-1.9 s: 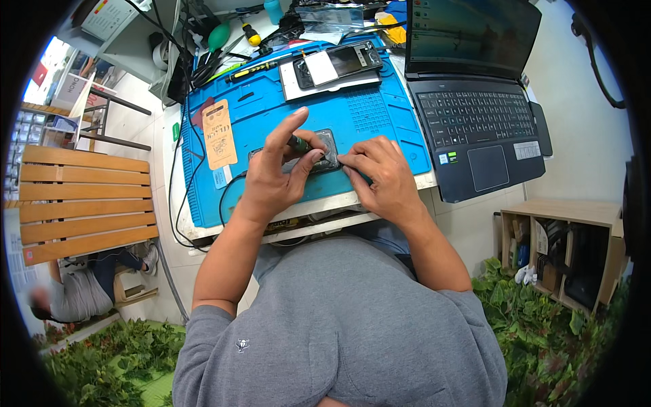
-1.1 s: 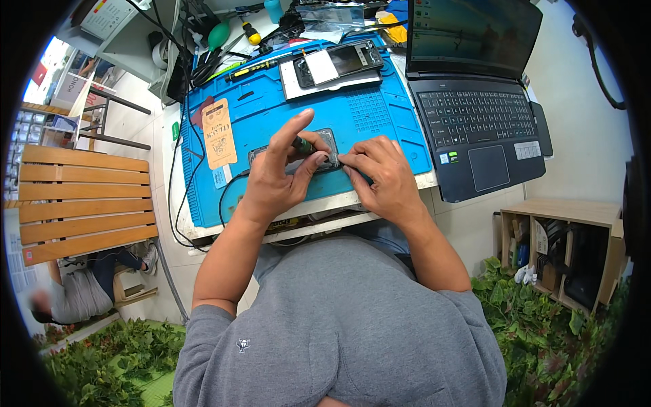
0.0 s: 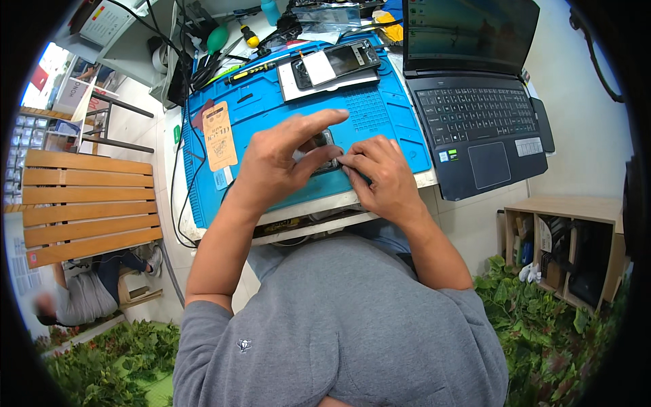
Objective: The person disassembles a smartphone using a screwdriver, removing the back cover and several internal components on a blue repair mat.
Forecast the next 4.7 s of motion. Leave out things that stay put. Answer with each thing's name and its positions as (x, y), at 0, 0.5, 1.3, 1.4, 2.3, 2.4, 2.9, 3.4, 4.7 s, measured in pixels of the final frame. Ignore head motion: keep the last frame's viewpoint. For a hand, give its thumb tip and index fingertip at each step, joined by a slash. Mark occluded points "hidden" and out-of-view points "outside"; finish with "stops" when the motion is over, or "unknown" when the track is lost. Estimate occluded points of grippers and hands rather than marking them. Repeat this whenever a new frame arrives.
green and black precision screwdriver: (316, 143) (319, 139) (318, 148) (321, 150) (299, 142) (290, 141) (249, 144) hidden (271, 145)
left hand: (326, 158)/(342, 117) (323, 157)/(345, 112) (321, 162)/(345, 114) (326, 162)/(349, 113) (318, 152)/(302, 97) (314, 151)/(294, 96) (271, 147)/(230, 105) unknown

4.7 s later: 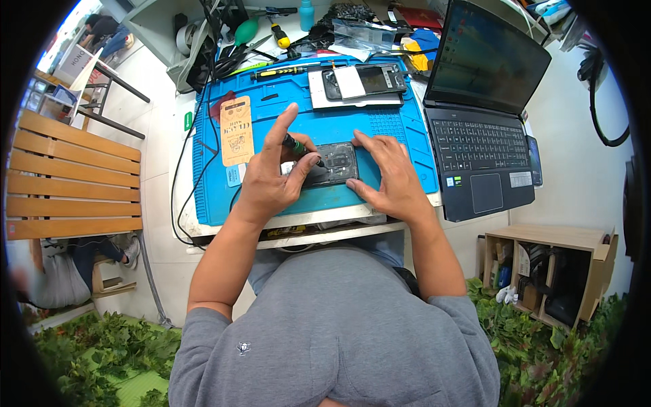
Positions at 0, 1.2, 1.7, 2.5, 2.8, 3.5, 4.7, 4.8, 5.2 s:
green and black precision screwdriver: (301, 150) (315, 146) (318, 142) (321, 150) (321, 150) (321, 150) (301, 141) (295, 139) (275, 136)
left hand: (315, 157)/(291, 103) (325, 162)/(340, 124) (328, 160)/(343, 124) (330, 157)/(355, 115) (347, 159)/(369, 114) (329, 164)/(348, 120) (325, 156)/(308, 98) (320, 152)/(299, 93) (302, 146)/(270, 89)
right hand: (351, 185)/(358, 132) (350, 184)/(357, 135) (351, 184)/(356, 137) (344, 182)/(345, 161) (339, 171)/(340, 163) (350, 173)/(349, 166) (338, 175)/(341, 169) stops

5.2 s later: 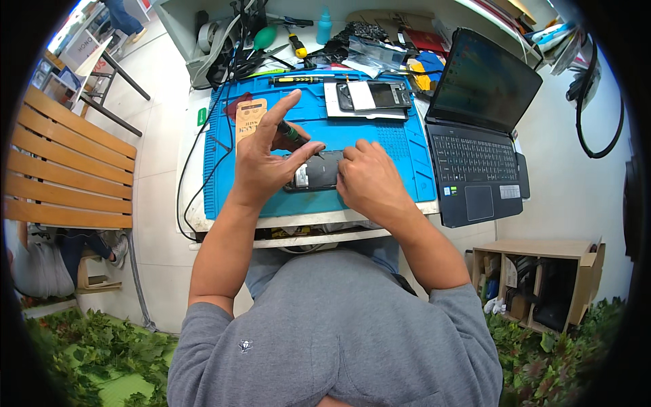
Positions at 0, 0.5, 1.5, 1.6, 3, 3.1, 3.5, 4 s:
green and black precision screwdriver: (295, 136) (290, 133) (291, 136) (291, 136) (325, 158) (324, 158) hidden hidden
left hand: (317, 149)/(297, 92) (312, 146)/(288, 88) (317, 147)/(293, 91) (317, 147)/(293, 91) (337, 172)/(342, 123) (337, 172)/(343, 125) (339, 180)/(361, 145) (336, 177)/(368, 142)

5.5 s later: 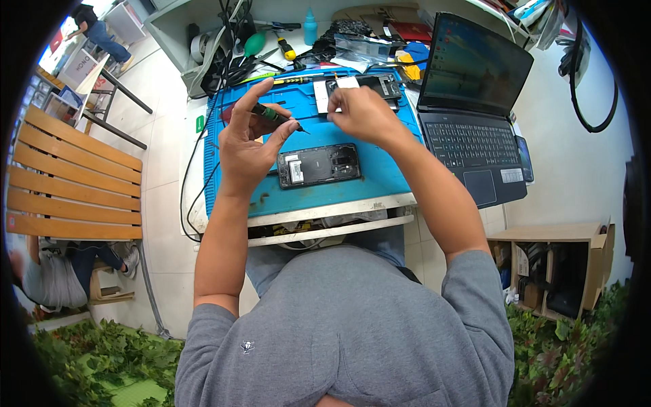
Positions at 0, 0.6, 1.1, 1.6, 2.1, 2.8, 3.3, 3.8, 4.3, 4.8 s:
green and black precision screwdriver: (278, 118) (299, 131) (299, 129) (302, 130) (300, 129) (287, 125) (281, 123) (298, 135) stops
left hand: (296, 127)/(271, 81) (317, 143)/(291, 91) (313, 137)/(288, 94) (314, 135)/(291, 96) (314, 134)/(291, 97) (302, 127)/(274, 92) (297, 125)/(266, 90) (310, 138)/(286, 95) stops
right hand: (332, 117)/(335, 113) (349, 161)/(344, 149) (349, 168)/(347, 160) (348, 167)/(348, 158) (347, 168)/(348, 158) (346, 165)/(345, 157) (344, 156)/(343, 150) (351, 162)/(354, 157) (347, 177)/(347, 172) (349, 172)/(346, 163)

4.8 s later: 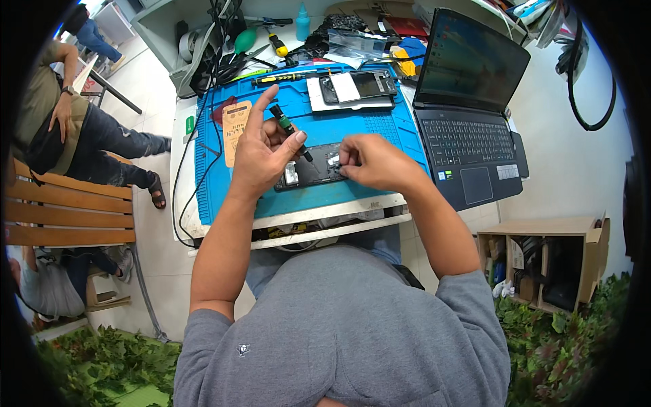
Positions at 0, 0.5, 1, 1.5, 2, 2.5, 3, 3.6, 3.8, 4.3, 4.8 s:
green and black precision screwdriver: (291, 131) (286, 129) (287, 130) (284, 129) (281, 127) (316, 128) (312, 128) (328, 136) (329, 129) (329, 126) (322, 128)
small black phone cover piece: (336, 160) (340, 153) (341, 150) (334, 102) (325, 97) stops
left hand: (303, 136)/(275, 91) (300, 134)/(271, 89) (301, 134)/(272, 89) (299, 133)/(269, 89) (295, 131)/(266, 88) (326, 139)/(318, 91) (320, 138)/(308, 92) (330, 149)/(344, 116) (333, 146)/(343, 112) (333, 141)/(355, 103) (328, 141)/(350, 102)
right hand: (345, 171)/(341, 162) (352, 155)/(346, 146) (352, 153)/(342, 144) (347, 110)/(345, 105) (357, 122)/(349, 114) (362, 158)/(348, 148) stops

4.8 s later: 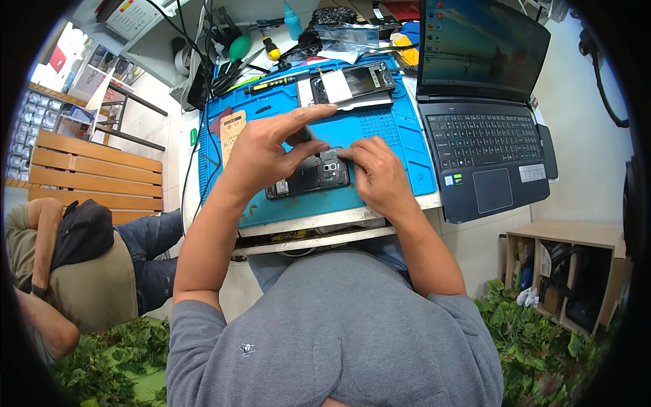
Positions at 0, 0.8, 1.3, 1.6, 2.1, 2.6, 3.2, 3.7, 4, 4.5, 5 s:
green and black precision screwdriver: (306, 135) (303, 138) (308, 139) (307, 140) (294, 133) (267, 126) (258, 128) stops
left hand: (316, 148)/(333, 106) (315, 152)/(329, 107) (317, 157)/(325, 107) (317, 155)/(324, 105) (313, 146)/(298, 90) (286, 133)/(255, 85) (279, 134)/(243, 87) (278, 132)/(242, 86) (277, 132)/(240, 86) (276, 137)/(234, 88) (274, 134)/(231, 89)
right hand: (360, 164)/(344, 155) (358, 155)/(344, 147) (344, 153)/(340, 147) (343, 153)/(340, 147) (339, 155)/(337, 148) (331, 157)/(337, 154) (333, 161)/(336, 153) (325, 97)/(331, 93) (325, 77)/(325, 77) (349, 91)/(333, 88) (353, 92)/(341, 88)

